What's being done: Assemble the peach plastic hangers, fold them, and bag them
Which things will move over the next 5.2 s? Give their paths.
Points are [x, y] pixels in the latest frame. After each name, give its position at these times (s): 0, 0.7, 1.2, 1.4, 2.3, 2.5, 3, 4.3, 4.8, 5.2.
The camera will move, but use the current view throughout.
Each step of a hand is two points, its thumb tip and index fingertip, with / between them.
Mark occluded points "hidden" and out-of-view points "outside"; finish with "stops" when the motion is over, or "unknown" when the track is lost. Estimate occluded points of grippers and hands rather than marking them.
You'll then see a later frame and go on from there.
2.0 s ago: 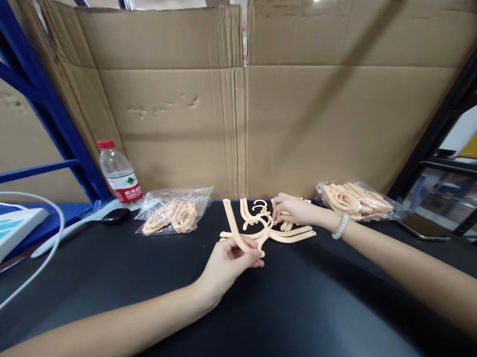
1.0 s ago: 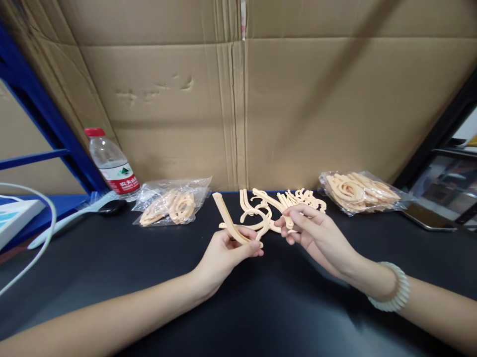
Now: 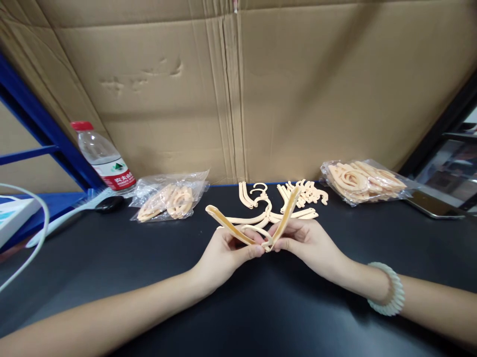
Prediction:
peach hanger arm with hook: [241, 235] [242, 233] [233, 228] [233, 221] [253, 236] [253, 233] stops
peach curved hanger arm: [286, 215] [283, 216] [293, 235] [283, 228] [295, 228] [295, 226] [296, 226] [301, 227] stops
left hand: [270, 250]/[267, 249] [267, 243]/[262, 241] [256, 230]/[247, 233] [245, 221]/[238, 221] [236, 237]/[232, 240] [234, 233]/[233, 235] [233, 234]/[239, 228] [228, 221]/[232, 223] [238, 200]/[238, 199] [244, 189]/[242, 184]
right hand: [271, 245]/[268, 239] [269, 245]/[267, 239] [282, 232]/[286, 227] [303, 226]/[305, 220] [310, 223]/[310, 225] [309, 221]/[310, 223] [307, 217]/[311, 214] [316, 184]/[322, 196] [289, 190]/[283, 189] [265, 200]/[255, 199]

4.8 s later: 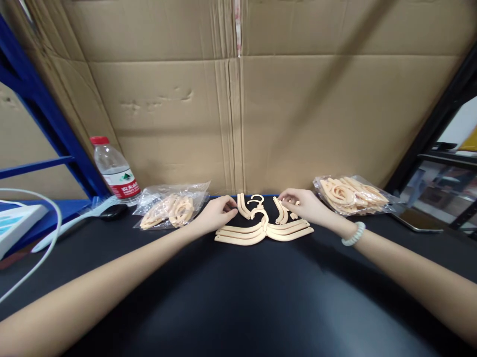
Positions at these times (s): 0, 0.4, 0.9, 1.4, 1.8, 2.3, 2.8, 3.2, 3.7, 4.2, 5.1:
peach curved hanger arm: [239, 207] [240, 209] [233, 203] [246, 230] [248, 232] [248, 237] [244, 233] [245, 237] [240, 230] [233, 229] [231, 235]
peach hanger hook: [256, 201] [255, 202] [267, 186] [283, 215] [283, 219] [278, 224] [282, 220] [274, 230] [267, 228] [258, 225] [258, 228]
left hand: [236, 210]/[237, 209] [243, 201]/[241, 196] [240, 198]/[237, 193] [253, 232]/[250, 230] [252, 238]/[248, 234] [252, 243]/[253, 239] [252, 235]/[246, 231] [255, 236]/[249, 229] [267, 250]/[263, 246] stops
right hand: [283, 202]/[278, 202] [262, 211]/[253, 210] [274, 185]/[271, 183] [282, 222]/[281, 214] [280, 229]/[280, 231] [276, 240]/[274, 239] [275, 237]/[278, 239] [269, 251]/[273, 256] [282, 211]/[280, 210] [273, 215]/[274, 217] [278, 232]/[277, 224]

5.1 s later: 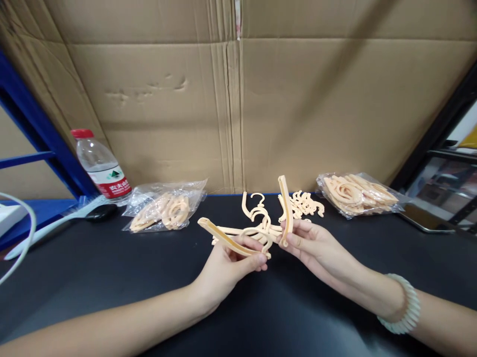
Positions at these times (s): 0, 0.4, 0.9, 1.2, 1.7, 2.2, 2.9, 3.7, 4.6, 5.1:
peach curved hanger arm: [230, 243] [234, 246] [234, 246] [230, 241] [238, 230] [243, 245] [245, 249] [246, 247] [243, 249] [243, 249]
peach hanger hook: [262, 236] [261, 247] [264, 242] [262, 230] [268, 206] [262, 216] stops
peach curved hanger arm: [288, 211] [298, 231] [296, 238] [306, 245] [306, 223] [300, 233] [294, 249] [295, 241] stops
left hand: [270, 257]/[263, 251] [274, 267]/[272, 267] [271, 260]/[264, 257] [270, 255]/[259, 253] [232, 215]/[217, 214] [255, 251]/[250, 243] [249, 251]/[254, 256] [244, 249]/[258, 250] [240, 213]/[247, 210] [248, 199]/[245, 193]
right hand: [284, 237]/[282, 228] [276, 257]/[273, 249] [272, 265]/[272, 257] [273, 262]/[282, 255] [307, 227]/[312, 217] [301, 238]/[309, 228] [304, 249]/[308, 246] [303, 239]/[307, 239] [282, 210]/[282, 211] [258, 201]/[258, 205]

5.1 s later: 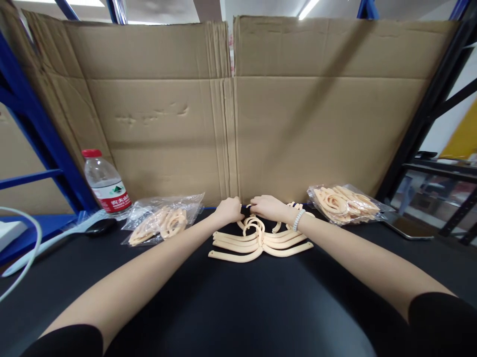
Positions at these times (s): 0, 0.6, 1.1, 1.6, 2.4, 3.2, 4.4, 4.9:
peach curved hanger arm: [240, 220] [246, 232] [236, 244] [236, 251] [238, 255] [237, 255] [235, 249] [235, 251]
peach hanger hook: [252, 207] [277, 217] [278, 239] [278, 236] [275, 236] [273, 236] [279, 248] [265, 249]
left hand: [244, 211]/[241, 205] [249, 227]/[247, 223] [243, 242]/[239, 239] [252, 258]/[242, 256] [256, 265]/[248, 263] [254, 264]/[247, 263] [254, 256]/[247, 248] [264, 277]/[263, 275]
right hand: [253, 213]/[253, 216] [284, 209]/[281, 213] [279, 243]/[281, 238] [271, 260]/[273, 258] [270, 255]/[269, 259] [270, 257]/[273, 263] [266, 266]/[271, 270] [273, 245]/[275, 246]

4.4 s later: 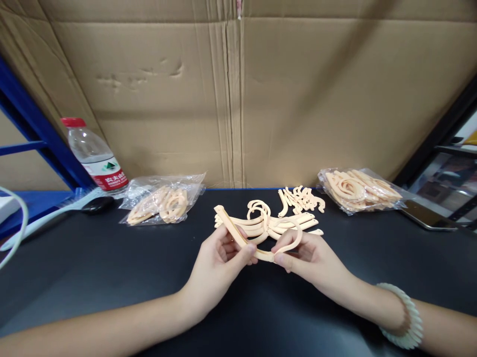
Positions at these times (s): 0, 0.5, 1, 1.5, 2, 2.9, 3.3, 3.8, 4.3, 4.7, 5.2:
peach curved hanger arm: [239, 238] [239, 239] [228, 238] [226, 238] [224, 238] [227, 241] [228, 245] [229, 246] [229, 247] [230, 248] [226, 240]
peach hanger hook: [294, 239] [277, 239] [265, 233] [255, 231] [257, 235] [259, 236] [255, 245] [254, 247] [254, 247] [255, 249] [257, 234]
peach curved hanger arm: [285, 203] [285, 203] [285, 202] [291, 197] [286, 204] [288, 218] [291, 228] [288, 229] [285, 230] [283, 231] [287, 234]
left hand: [260, 243]/[251, 234] [271, 266]/[270, 263] [266, 260]/[264, 256] [264, 257]/[258, 256] [264, 256]/[256, 252] [268, 258]/[259, 255] [269, 262]/[266, 258] [271, 265]/[266, 261] [272, 266]/[266, 263] [270, 268]/[266, 263] [267, 259]/[262, 258]
right hand: [274, 255]/[279, 258] [283, 232]/[284, 233] [288, 208]/[277, 210] [292, 197]/[286, 197] [298, 218]/[287, 224] [280, 235]/[278, 235] [275, 250]/[271, 237] [273, 253]/[271, 249] [274, 251]/[270, 247] [272, 254]/[271, 252] [270, 264]/[273, 259]

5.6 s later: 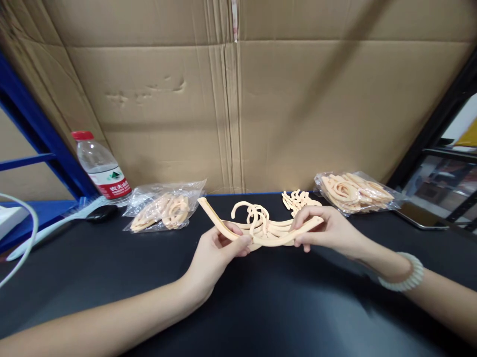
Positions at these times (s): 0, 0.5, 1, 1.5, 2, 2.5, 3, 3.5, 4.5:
peach hanger arm with hook: [249, 237] [249, 237] [249, 237] [255, 234] [250, 234] [248, 233] [229, 229] [230, 218] [243, 207]
peach curved hanger arm: [288, 234] [288, 234] [288, 234] [284, 233] [289, 234] [287, 232] [272, 229] [270, 216] [276, 205]
peach curved hanger arm: hidden [238, 248] [238, 248] [242, 245] [238, 244] [235, 243] [216, 237] [220, 223] [239, 213]
peach hanger hook: hidden hidden [264, 226] [264, 224] [265, 225] [265, 224] [248, 224] [246, 207] [257, 193]
peach curved hanger arm: [291, 242] [291, 242] [291, 242] [286, 241] [289, 243] [286, 240] [270, 243] [270, 223] [276, 211]
peach curved hanger arm: [224, 229] [238, 234] [243, 258] [242, 258] [237, 253] [235, 249] [212, 249] [218, 233] [238, 221]
peach hanger hook: [249, 210] [262, 215] [267, 228] [264, 227] [272, 229] [271, 226] [253, 229] [250, 212] [260, 198]
peach curved hanger arm: [291, 236] [298, 237] [298, 253] [289, 248] [290, 262] [286, 252] [266, 255] [268, 231] [279, 218]
peach plastic hanger: [267, 221] [267, 221] [267, 221] [267, 220] [267, 220] [265, 218] [247, 216] [247, 204] [255, 196]
peach plastic hanger: [267, 226] [267, 226] [267, 226] [267, 224] [267, 225] [265, 223] [248, 221] [248, 209] [260, 200]
left hand: [254, 237]/[242, 236] [241, 230]/[233, 225] [236, 253]/[235, 259] [259, 271]/[263, 236] [248, 251]/[261, 238] [246, 250]/[258, 236] [248, 256]/[245, 233] [252, 240]/[248, 216] [230, 221]/[234, 222]
right hand: [293, 242]/[295, 233] [303, 240]/[309, 234] [307, 256]/[312, 248] [287, 254]/[279, 221] [293, 247]/[290, 213] [278, 252]/[275, 224] [259, 259]/[256, 228] [262, 233]/[257, 211] [278, 217]/[278, 221]

